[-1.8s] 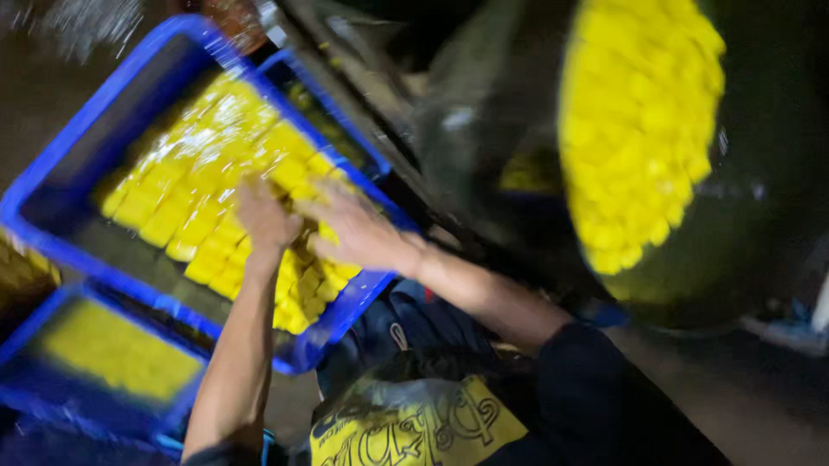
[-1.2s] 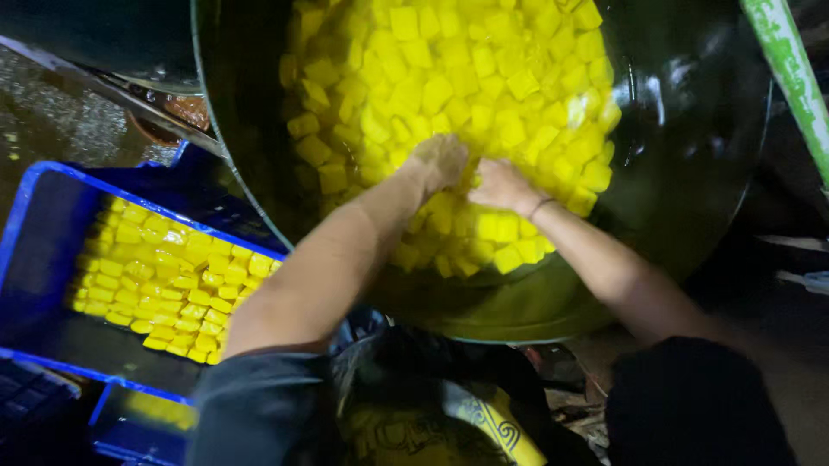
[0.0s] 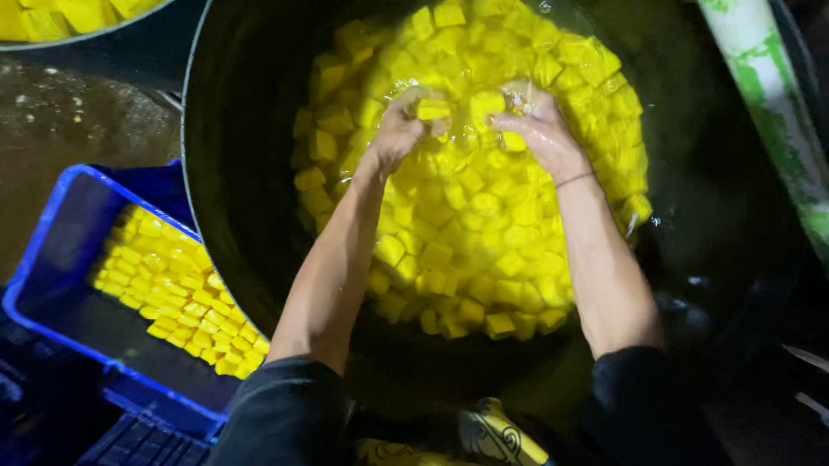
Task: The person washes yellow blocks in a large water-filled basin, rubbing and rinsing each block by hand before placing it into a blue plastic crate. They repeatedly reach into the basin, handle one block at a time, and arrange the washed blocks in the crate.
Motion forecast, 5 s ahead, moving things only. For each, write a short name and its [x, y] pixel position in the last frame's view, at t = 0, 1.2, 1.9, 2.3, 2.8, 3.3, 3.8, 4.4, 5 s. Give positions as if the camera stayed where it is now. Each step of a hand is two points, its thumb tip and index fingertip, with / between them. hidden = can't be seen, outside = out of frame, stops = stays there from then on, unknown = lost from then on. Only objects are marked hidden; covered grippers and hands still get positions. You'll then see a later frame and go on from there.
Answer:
stack of yellow blocks: [434, 110] hidden [177, 283] [166, 289] hidden hidden hidden hidden hidden
yellow block: hidden [440, 197] [183, 282] hidden hidden hidden hidden hidden hidden
right hand: [486, 118]/[490, 91] [435, 199]/[430, 177] [150, 340]/[120, 299] [126, 313]/[122, 268] [150, 313]/[150, 289] [479, 265]/[484, 244] [496, 264]/[490, 256] [418, 77]/[426, 51] [463, 133]/[467, 111]

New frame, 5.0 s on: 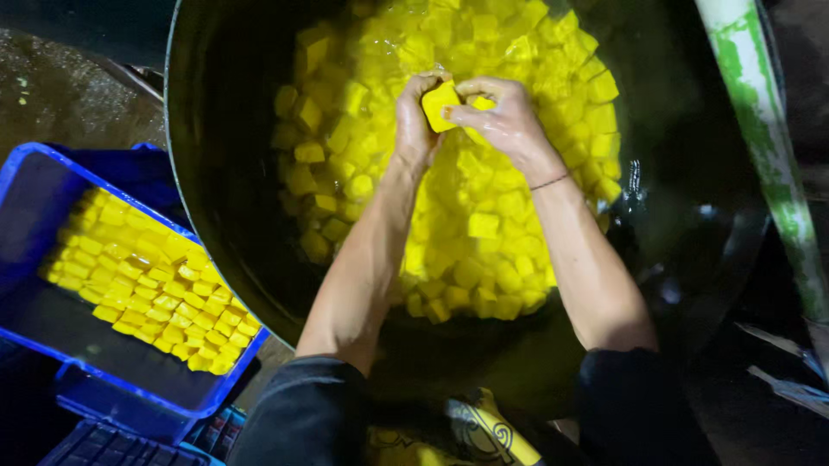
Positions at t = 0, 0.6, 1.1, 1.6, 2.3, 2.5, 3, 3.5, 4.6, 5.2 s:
stack of yellow blocks: [443, 105] [382, 36] [121, 163] [185, 261] [162, 217] [176, 216] hidden hidden hidden hidden
yellow block: hidden hidden [336, 228] [193, 264] hidden hidden hidden hidden hidden hidden
left hand: [431, 73]/[444, 64] [333, 14]/outside [54, 160]/[81, 120] [151, 241]/[185, 197] [235, 212]/[223, 191] [251, 225]/[238, 203] [277, 182]/[253, 149] [430, 245]/[431, 238] [433, 90]/[446, 81] [417, 70]/[442, 58]
right hand: [452, 111]/[455, 90] [466, 167]/[466, 151] [344, 248]/[333, 209] [168, 310]/[138, 262] [122, 245]/[127, 199] [128, 249]/[141, 203] [352, 302]/[352, 281] [464, 236]/[455, 220] [472, 112]/[468, 89] [452, 86]/[463, 63]

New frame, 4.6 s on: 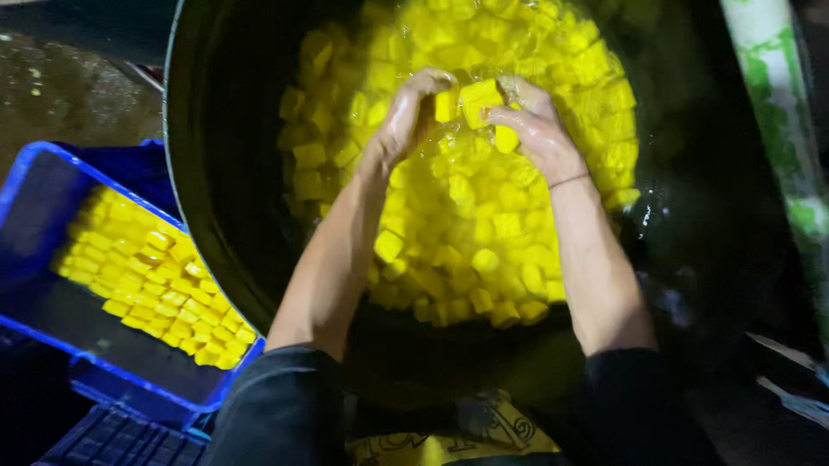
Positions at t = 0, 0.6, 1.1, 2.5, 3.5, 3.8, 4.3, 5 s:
stack of yellow blocks: [466, 102] [452, 103] [182, 98] [134, 263] hidden hidden hidden hidden
left hand: [442, 87]/[457, 77] [426, 67]/[453, 53] [65, 94]/[97, 46] [170, 267]/[129, 268] [424, 234]/[425, 227] [402, 230]/[405, 223] [396, 161]/[405, 150] [451, 92]/[464, 77]
right hand: [484, 112]/[480, 86] [463, 85]/[476, 59] [415, 156]/[406, 137] [51, 278]/[71, 246] [474, 239]/[483, 227] [465, 239]/[457, 215] [440, 76]/[451, 67] [471, 127]/[473, 107]

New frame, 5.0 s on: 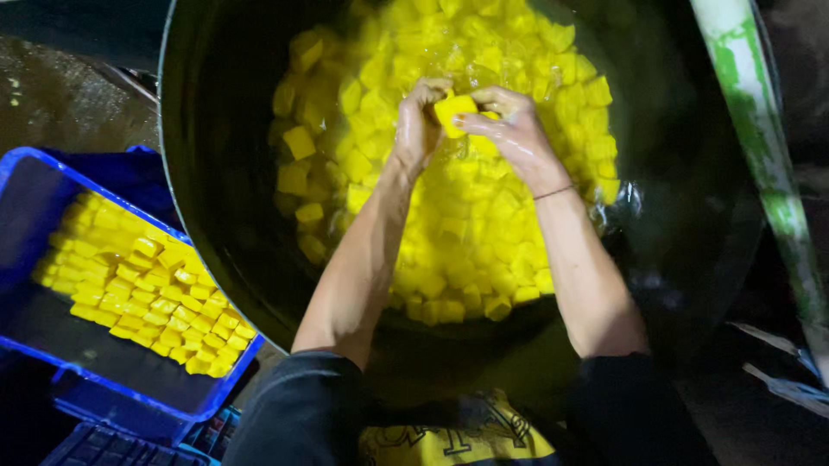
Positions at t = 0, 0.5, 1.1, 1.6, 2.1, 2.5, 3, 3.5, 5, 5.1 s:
stack of yellow blocks: [456, 114] [410, 77] [111, 156] [178, 259] [130, 215] hidden hidden hidden hidden hidden
yellow block: hidden hidden [311, 219] [184, 262] hidden hidden hidden hidden hidden hidden
left hand: [439, 86]/[451, 72] [377, 54]/[399, 41] [33, 154]/[63, 122] [150, 234]/[182, 193] [204, 242]/[172, 227] [181, 237]/[146, 222] [337, 205]/[319, 165] [409, 234]/[409, 233] [451, 74]/[469, 61] [454, 68]/[470, 54]
right hand: [460, 121]/[461, 101] [428, 78]/[418, 63] [313, 231]/[302, 185] [152, 318]/[112, 272] [99, 234]/[88, 195] [122, 228]/[125, 196] [374, 319]/[391, 268] [460, 239]/[449, 220] [467, 109]/[476, 86] [474, 102]/[486, 79]

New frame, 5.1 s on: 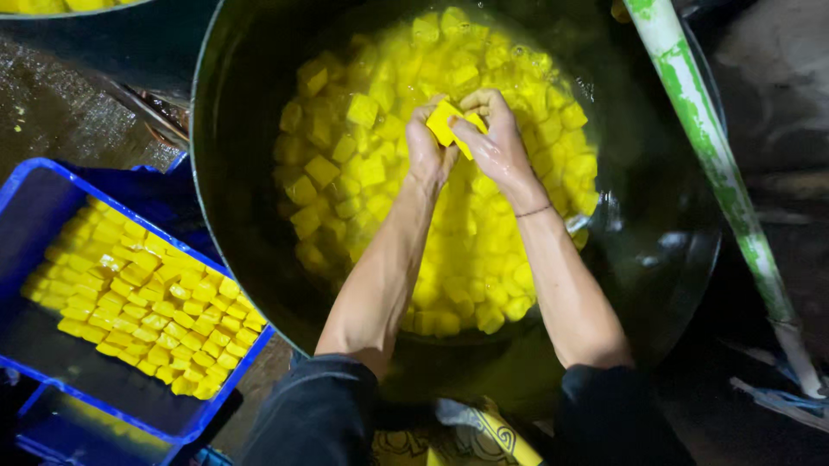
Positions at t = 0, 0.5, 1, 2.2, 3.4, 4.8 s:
stack of yellow blocks: [452, 126] [406, 60] [123, 169] [78, 281] hidden hidden
left hand: [435, 95]/[449, 83] [369, 36]/[389, 16] [72, 179]/[79, 135] [118, 284]/[69, 285] [419, 272]/[420, 268] [427, 112]/[440, 101]
right hand: [453, 123]/[463, 103] [476, 176]/[485, 145] [258, 278]/[230, 217] outside/[11, 252] [434, 270]/[431, 251] [442, 140]/[445, 122]

